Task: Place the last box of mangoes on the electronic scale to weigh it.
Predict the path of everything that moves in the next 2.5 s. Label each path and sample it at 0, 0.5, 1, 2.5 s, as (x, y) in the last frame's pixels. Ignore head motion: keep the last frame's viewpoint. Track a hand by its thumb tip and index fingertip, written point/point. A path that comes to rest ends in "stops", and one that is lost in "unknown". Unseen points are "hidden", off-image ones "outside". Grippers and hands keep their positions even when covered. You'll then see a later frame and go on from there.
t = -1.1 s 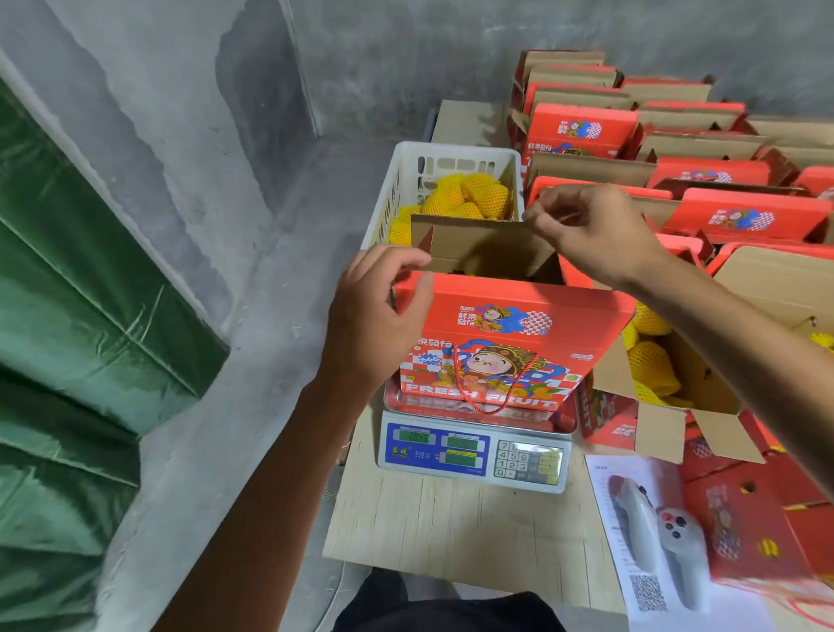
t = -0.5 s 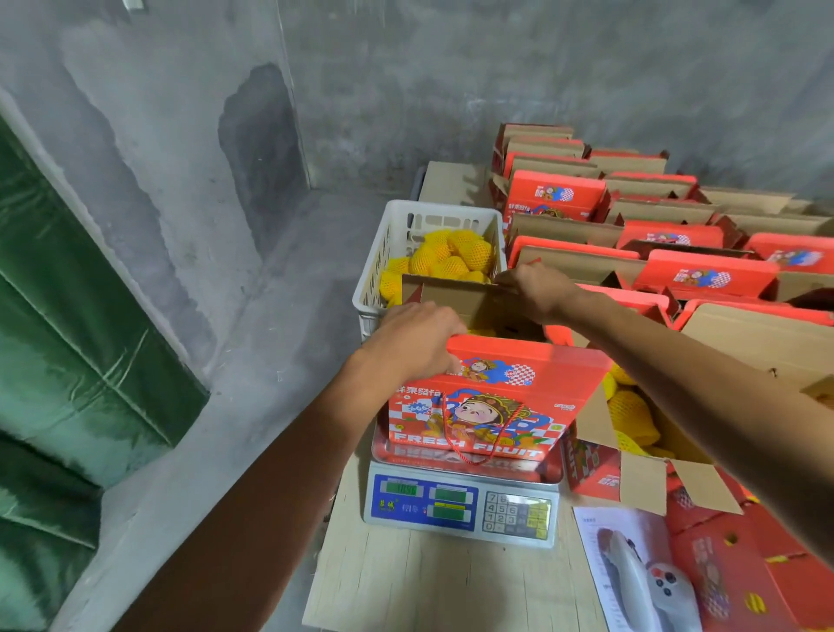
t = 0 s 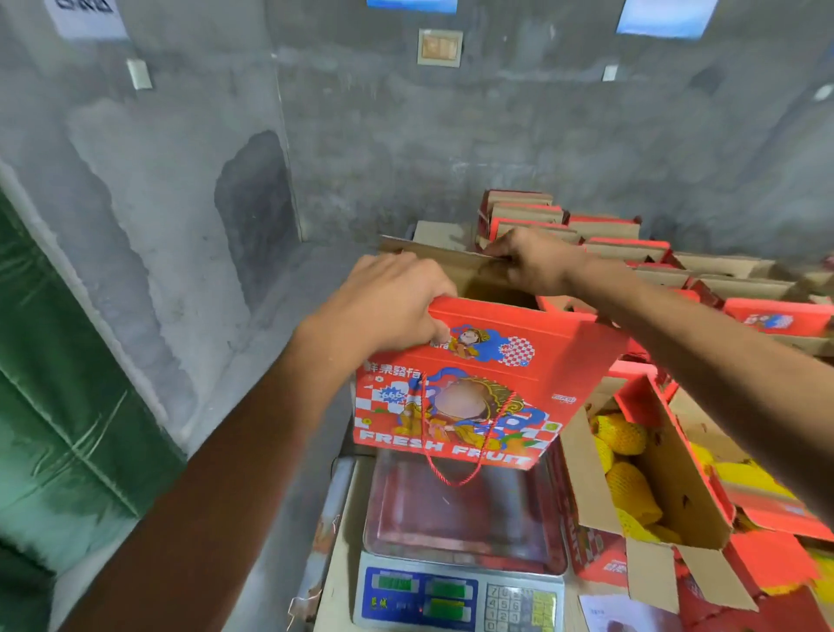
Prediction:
red cardboard mango gift box: (476, 365) (512, 203) (562, 192) (548, 260)
left hand: (457, 330)/(450, 307) (494, 184)/(493, 173) (543, 189)/(540, 184) (547, 260)/(544, 268)
right hand: (491, 267)/(493, 272) (533, 141)/(528, 148) (577, 160)/(567, 160) (558, 254)/(552, 252)

